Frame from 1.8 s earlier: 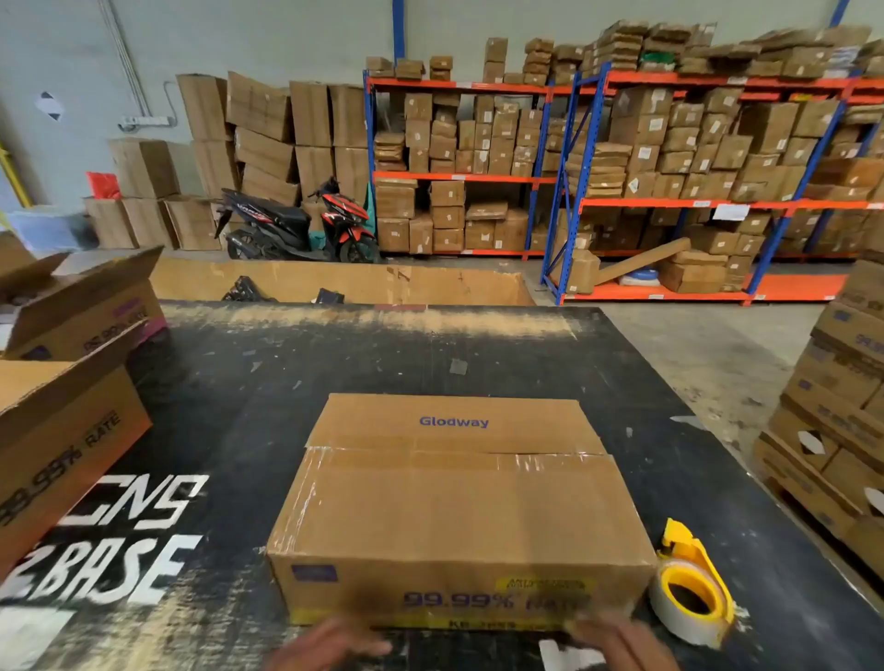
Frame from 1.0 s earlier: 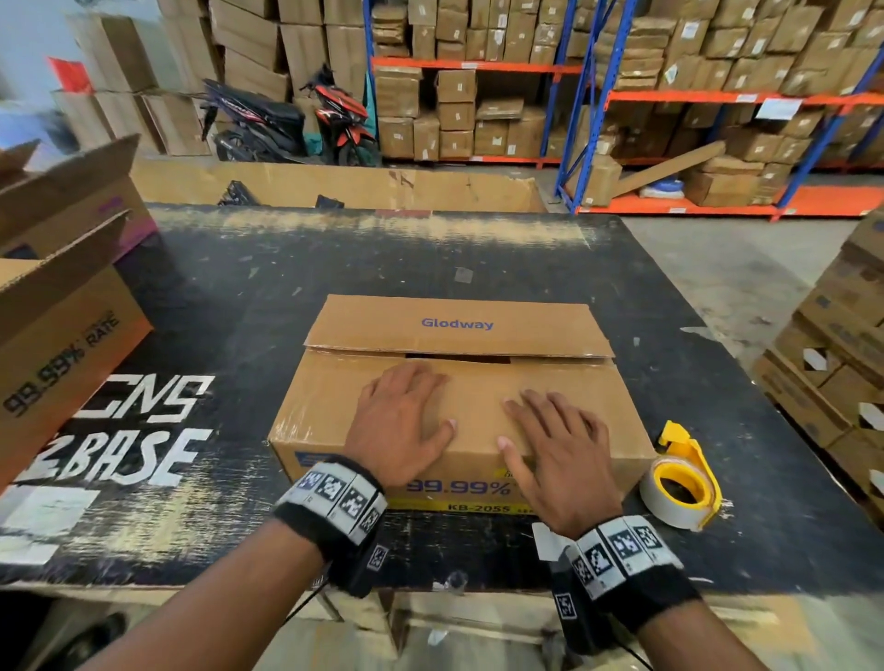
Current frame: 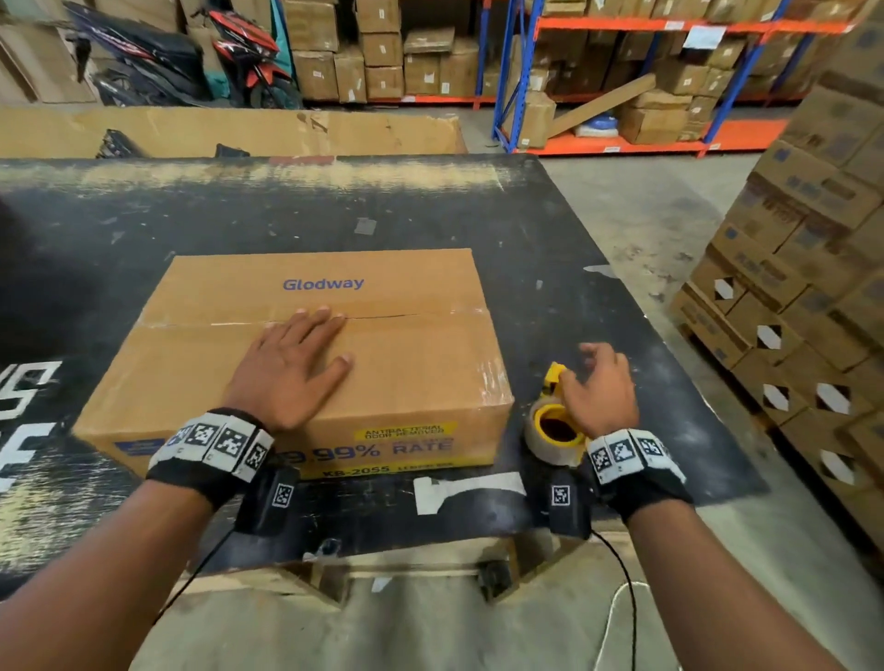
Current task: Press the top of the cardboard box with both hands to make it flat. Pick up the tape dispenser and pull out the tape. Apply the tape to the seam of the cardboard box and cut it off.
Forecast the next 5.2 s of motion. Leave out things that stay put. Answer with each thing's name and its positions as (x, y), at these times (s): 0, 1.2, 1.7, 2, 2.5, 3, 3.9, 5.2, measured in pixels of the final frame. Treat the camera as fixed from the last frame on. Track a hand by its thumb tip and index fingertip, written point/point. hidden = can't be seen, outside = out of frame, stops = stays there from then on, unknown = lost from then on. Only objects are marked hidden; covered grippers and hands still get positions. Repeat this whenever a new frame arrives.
yellow tape dispenser with clear tape: (555, 422) (341, 267) (220, 263) (147, 269) (144, 267) (142, 265) (161, 273) (427, 264)
brown Glodway cardboard box: (304, 362) (316, 363) (317, 358) (299, 358) (299, 358) (299, 358) (286, 363) (353, 351)
left hand: (347, 355)/(342, 315) (347, 359)/(342, 322) (169, 359)/(175, 321) (96, 316)/(105, 292) (129, 290)/(139, 270) (88, 287)/(81, 268) (157, 359)/(158, 342) (240, 354)/(235, 285)
right hand: (563, 372)/(580, 350) (333, 257)/(350, 231) (235, 276)/(234, 228) (169, 288)/(152, 240) (175, 290)/(162, 240) (178, 286)/(159, 243) (196, 291)/(179, 256) (440, 286)/(404, 257)

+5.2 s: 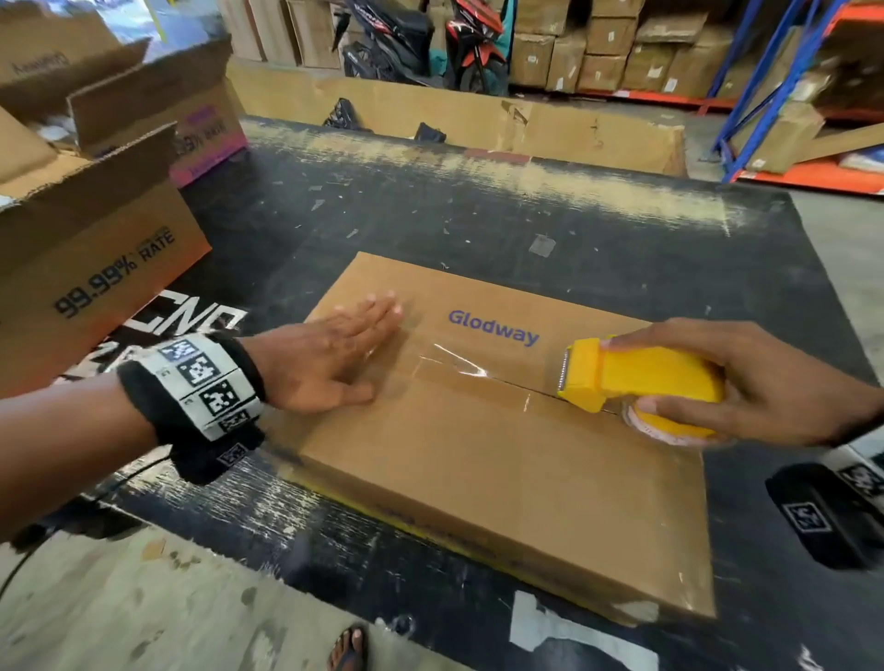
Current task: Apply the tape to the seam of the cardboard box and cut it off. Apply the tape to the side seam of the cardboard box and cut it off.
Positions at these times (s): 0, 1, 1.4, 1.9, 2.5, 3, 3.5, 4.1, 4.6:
yellow tape dispenser with clear tape: (646, 386) (877, 505) (841, 520) outside outside (793, 500) (752, 455) (725, 402) (718, 407)
brown Glodway cardboard box: (497, 429) (481, 414) (480, 415) (485, 424) (444, 412) (444, 412) (444, 412) (444, 412) (458, 395)
left hand: (380, 393)/(398, 309) (538, 450)/(532, 365) (579, 459)/(572, 376) (781, 465)/(776, 461) (827, 375)/(862, 382) (727, 301)/(765, 272) (707, 292)/(718, 281) (675, 328)/(690, 316) (640, 358)/(692, 345)
right hand: (649, 412)/(606, 349) (883, 531)/(801, 458) (821, 533)/(767, 477) outside (852, 568)/outside (692, 520)/(875, 452) (685, 454)/(809, 399) (686, 394)/(767, 363) (684, 399)/(761, 365)

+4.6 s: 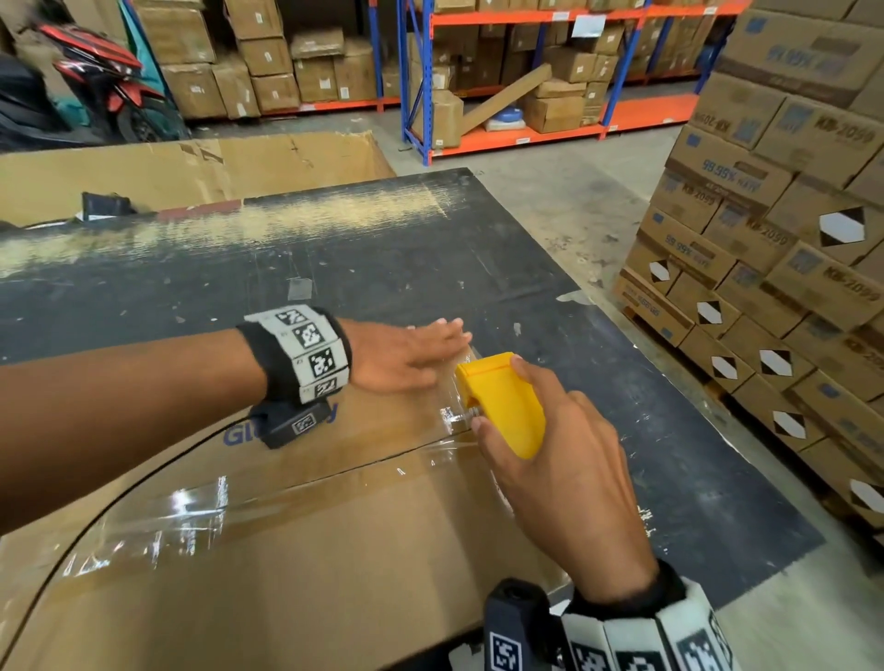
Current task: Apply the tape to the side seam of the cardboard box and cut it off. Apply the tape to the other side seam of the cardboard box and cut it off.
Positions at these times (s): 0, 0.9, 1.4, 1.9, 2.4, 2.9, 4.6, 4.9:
yellow tape dispenser with clear tape: (504, 405) outside outside outside outside outside hidden outside
brown Glodway cardboard box: (283, 519) (284, 540) (280, 597) (299, 573) (299, 573) (299, 573) (350, 502) (350, 503)
left hand: (432, 376)/(464, 337) (437, 411)/(464, 344) (585, 603)/(601, 508) (667, 660)/(673, 611) (418, 639)/(452, 571) outside/(39, 331) (57, 437)/(102, 410) (56, 441)/(102, 413)
right hand: (478, 416)/(513, 351) outside/(638, 655) outside outside outside outside unknown

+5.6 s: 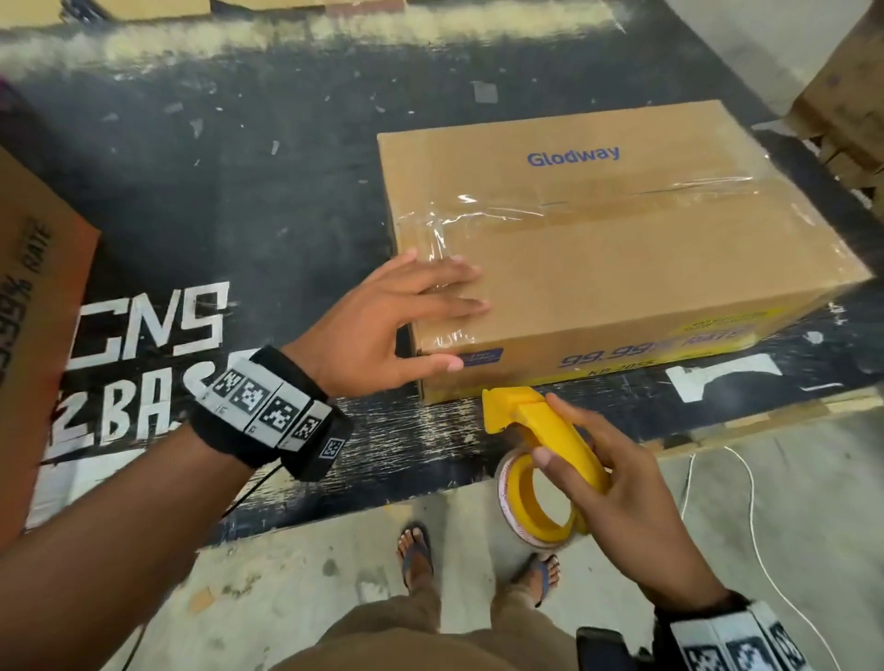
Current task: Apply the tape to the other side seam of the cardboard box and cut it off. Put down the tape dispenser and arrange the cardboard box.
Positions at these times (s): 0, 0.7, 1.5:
yellow tape dispenser with clear tape: (546, 463) (873, 389) (862, 317)
brown Glodway cardboard box: (608, 249) (551, 262) (606, 254)
left hand: (461, 362)/(482, 302) (850, 311)/(857, 264) (777, 284)/(766, 244)
right hand: (537, 458)/(546, 396) (881, 392)/outside (866, 280)/(870, 251)

